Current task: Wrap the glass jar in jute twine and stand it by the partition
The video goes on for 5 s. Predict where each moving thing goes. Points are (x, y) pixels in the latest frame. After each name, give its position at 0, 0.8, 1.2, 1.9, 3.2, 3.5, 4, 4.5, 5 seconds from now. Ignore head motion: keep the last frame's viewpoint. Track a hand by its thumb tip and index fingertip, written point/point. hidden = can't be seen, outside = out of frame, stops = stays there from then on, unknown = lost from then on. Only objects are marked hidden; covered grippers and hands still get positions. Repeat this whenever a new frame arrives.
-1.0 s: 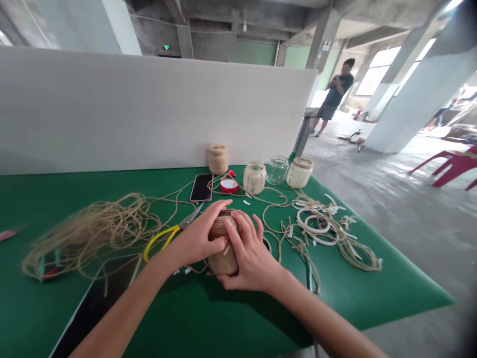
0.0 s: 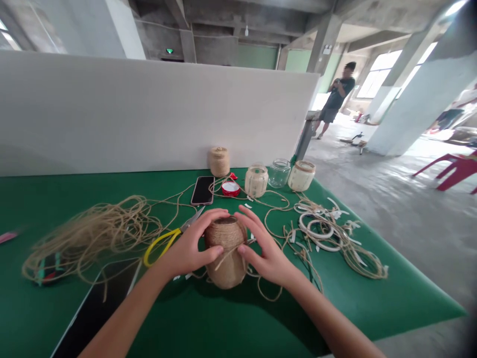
left hand: (219, 245)/(230, 217) (216, 243)/(214, 249) (217, 245)/(214, 248) (214, 245)/(213, 254) stops
right hand: (241, 248)/(237, 216) (233, 253)/(234, 228) (232, 256)/(233, 232) (231, 259)/(230, 234) stops

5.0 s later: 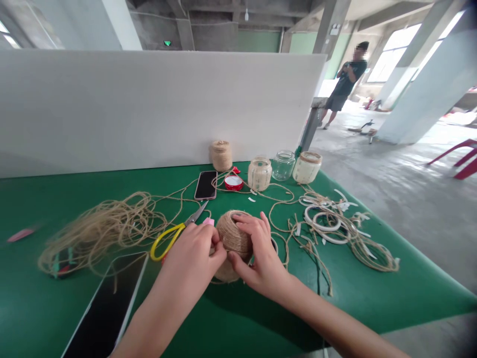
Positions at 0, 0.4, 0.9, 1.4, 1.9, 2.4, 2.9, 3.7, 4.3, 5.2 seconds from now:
left hand: (217, 242)/(216, 250) (214, 242)/(213, 251) (216, 239)/(220, 241) (220, 238)/(224, 238) (222, 236)/(224, 240) (220, 236)/(222, 240) (221, 238)/(224, 239) (222, 240)/(228, 239) stops
right hand: (235, 255)/(235, 230) (234, 256)/(232, 231) (237, 250)/(237, 227) (238, 246)/(239, 224) (238, 247)/(237, 222) (239, 246)/(240, 223) stops

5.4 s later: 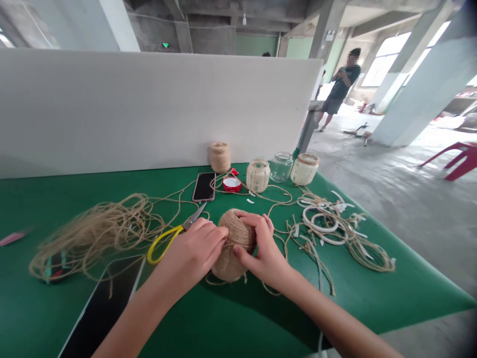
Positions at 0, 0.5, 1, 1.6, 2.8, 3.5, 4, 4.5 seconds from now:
left hand: (223, 240)/(226, 241) (216, 237)/(216, 240) (219, 237)/(224, 238) (220, 240)/(221, 241) stops

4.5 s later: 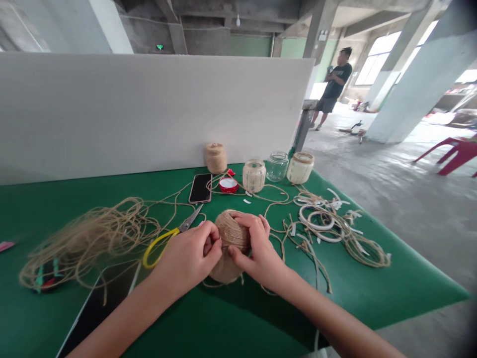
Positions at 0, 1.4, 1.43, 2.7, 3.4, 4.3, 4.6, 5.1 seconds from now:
left hand: (217, 242)/(215, 244) (215, 241)/(211, 243) (215, 241)/(211, 243) (216, 240)/(211, 244) (218, 235)/(213, 242) (216, 232)/(218, 231) (218, 233)/(218, 233) (218, 236)/(220, 232)

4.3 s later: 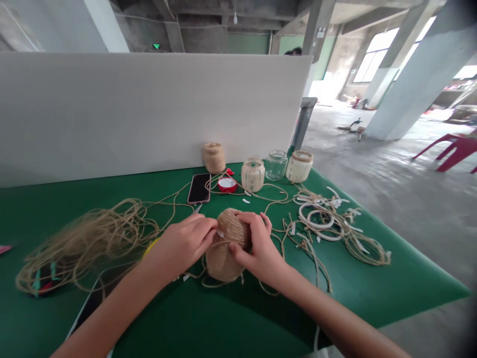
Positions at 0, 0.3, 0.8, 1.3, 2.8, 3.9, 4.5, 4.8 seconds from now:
left hand: (215, 232)/(217, 232) (216, 233)/(217, 233) (217, 236)/(219, 232) (214, 242)/(216, 241) (211, 240)/(214, 245) stops
right hand: (236, 245)/(236, 223) (239, 246)/(239, 223) (239, 249)/(239, 226) (235, 252)/(236, 228) (230, 253)/(230, 230) stops

